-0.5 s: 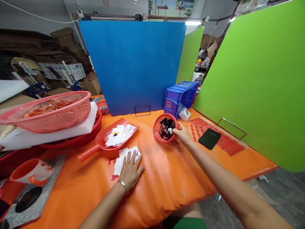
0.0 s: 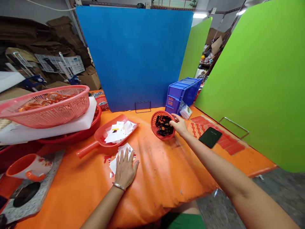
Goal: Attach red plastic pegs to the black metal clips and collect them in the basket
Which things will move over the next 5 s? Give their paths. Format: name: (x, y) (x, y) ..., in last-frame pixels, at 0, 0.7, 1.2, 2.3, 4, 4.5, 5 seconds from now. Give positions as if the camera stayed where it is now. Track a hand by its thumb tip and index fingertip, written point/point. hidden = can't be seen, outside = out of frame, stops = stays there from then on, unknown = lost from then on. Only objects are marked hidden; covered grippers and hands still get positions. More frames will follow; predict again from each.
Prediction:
small round red basket: (163, 125) (158, 120) (154, 122) (153, 137) (61, 206) stops
pile of black metal clips: (164, 126) (156, 130) (156, 144) stops
black smartphone: (210, 137) (210, 137) (210, 137) (210, 137) (209, 134) (216, 132) (225, 136)
left hand: (135, 161)/(132, 152) (135, 161)/(133, 152) (136, 161)/(133, 151) (125, 163)/(124, 153) unknown
right hand: (169, 122)/(169, 114) (163, 119)/(161, 111) (160, 126)/(156, 116) (168, 138)/(165, 131) (198, 139)/(216, 136) (215, 140)/(226, 131) (206, 144)/(209, 139)

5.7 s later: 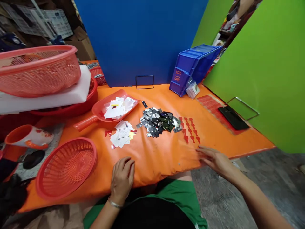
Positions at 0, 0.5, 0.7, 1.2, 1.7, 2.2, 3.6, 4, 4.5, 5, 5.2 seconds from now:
clear sheet of red pegs: (190, 132) (166, 161) (152, 157) (173, 145) (180, 148) (179, 149) (179, 149) (179, 149) (179, 149) (175, 147) (172, 151)
black metal clip: (144, 104) (144, 104) (144, 104) (144, 104) (144, 104) (143, 104) (140, 157) (140, 157) (129, 158) (132, 159) (133, 160)
left hand: (132, 166)/(134, 160) (156, 190)/(146, 155) (137, 161)/(138, 152) (138, 151)/(138, 138) (137, 165)/(140, 158) (135, 164)/(139, 159) (136, 160)/(138, 157) (137, 159)/(139, 157) (130, 161)/(128, 159) (135, 162)/(132, 159) (136, 163)/(134, 160)
right hand: (200, 158)/(195, 150) (157, 157)/(158, 141) (151, 154)/(148, 144) (184, 140)/(185, 138) (182, 130)/(184, 126) (143, 106)/(146, 105) (146, 161)/(138, 154) (146, 161)/(139, 155) (168, 165)/(170, 146) (166, 166)/(164, 155) (177, 154)/(175, 154)

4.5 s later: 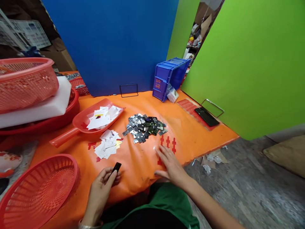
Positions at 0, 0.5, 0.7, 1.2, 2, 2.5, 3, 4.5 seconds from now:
clear sheet of red pegs: (167, 144) (158, 149) (157, 153) (157, 154) (157, 154) (160, 160) (170, 103) (160, 137)
black metal clip: (116, 168) (119, 169) (119, 171) (134, 167) (140, 165) (136, 168) (127, 168) (144, 142)
left hand: (117, 171)/(116, 169) (122, 171)/(120, 169) (123, 172)/(121, 170) (139, 166)/(136, 164) (145, 166)/(143, 164) (141, 169)/(139, 164) (133, 166)/(131, 161) (148, 143)/(147, 141)
right hand: (156, 168)/(156, 149) (154, 169)/(151, 158) (163, 155)/(161, 156) (161, 147)/(159, 148) (160, 143)/(156, 143) (148, 146)/(147, 148) (182, 112)/(183, 110) (157, 146)/(155, 147)

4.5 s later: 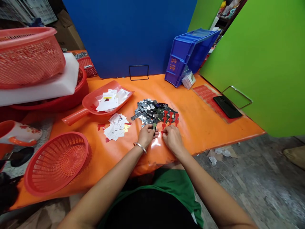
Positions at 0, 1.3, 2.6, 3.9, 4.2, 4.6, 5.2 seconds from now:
black metal clip: (154, 127) (149, 144) (149, 144) (149, 144) (149, 146) stops
red plastic peg: (163, 132) (151, 146) (149, 147) (149, 146) (149, 147) stops
left hand: (156, 130)/(155, 127) (150, 152)/(152, 144) (150, 152)/(152, 144) (151, 147)/(151, 144) (150, 149)/(152, 144) (151, 148)/(152, 144) (152, 151)/(153, 148)
right hand: (166, 133)/(163, 134) (152, 146)/(155, 146) (151, 147)/(153, 147) (150, 146)/(151, 146) (151, 143)/(152, 145) (151, 143)/(153, 145) (149, 144)/(151, 147)

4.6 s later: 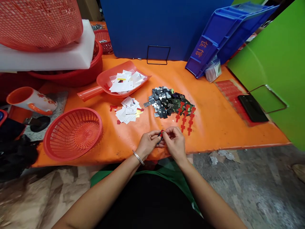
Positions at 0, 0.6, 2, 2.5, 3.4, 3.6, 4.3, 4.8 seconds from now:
black metal clip: (161, 134) (162, 136) (86, 133) stops
black metal clip: hidden hidden (148, 122) (149, 133) (178, 120) (175, 120) (177, 126) (172, 134)
red plastic peg: hidden hidden hidden hidden (184, 125) (184, 126) (189, 128) (177, 134)
left hand: (164, 137)/(164, 133) (167, 140)/(167, 137) (146, 128)/(147, 124) (148, 132)/(149, 133) (179, 122)/(177, 123) (177, 122)/(176, 122) (178, 132)/(178, 127) (173, 141)/(175, 135)
right hand: (164, 132)/(166, 134) (163, 132)/(164, 136) (151, 123)/(147, 126) (156, 136)/(150, 129) (186, 127)/(185, 127) (186, 127)/(184, 129) (187, 129)/(191, 129) (176, 135)/(179, 135)

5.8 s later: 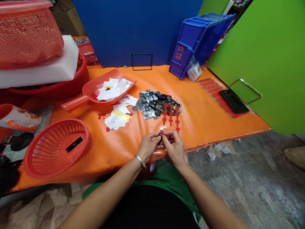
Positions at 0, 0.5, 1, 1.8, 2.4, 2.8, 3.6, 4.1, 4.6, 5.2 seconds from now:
black metal clip: (161, 134) (162, 135) (162, 136) (161, 137) (162, 135) (160, 134) (72, 145) stops
black metal clip: hidden hidden hidden hidden hidden hidden (146, 113) (143, 119) (142, 135) (168, 123)
left hand: (163, 137)/(163, 136) (162, 138)/(163, 137) (163, 137)/(163, 137) (163, 138)/(164, 136) (166, 137)/(164, 138) (161, 133)/(160, 135) (104, 146)/(109, 141) (129, 143)/(131, 140) (145, 136)/(147, 135) (170, 124)/(167, 125)
right hand: (163, 136)/(165, 135) (166, 132)/(166, 133) (165, 132)/(165, 133) (165, 132)/(169, 127) (162, 134)/(163, 137) (166, 130)/(163, 137) (143, 114)/(147, 114) (147, 111)/(145, 116) (165, 130)/(162, 131) (180, 128)/(179, 129)

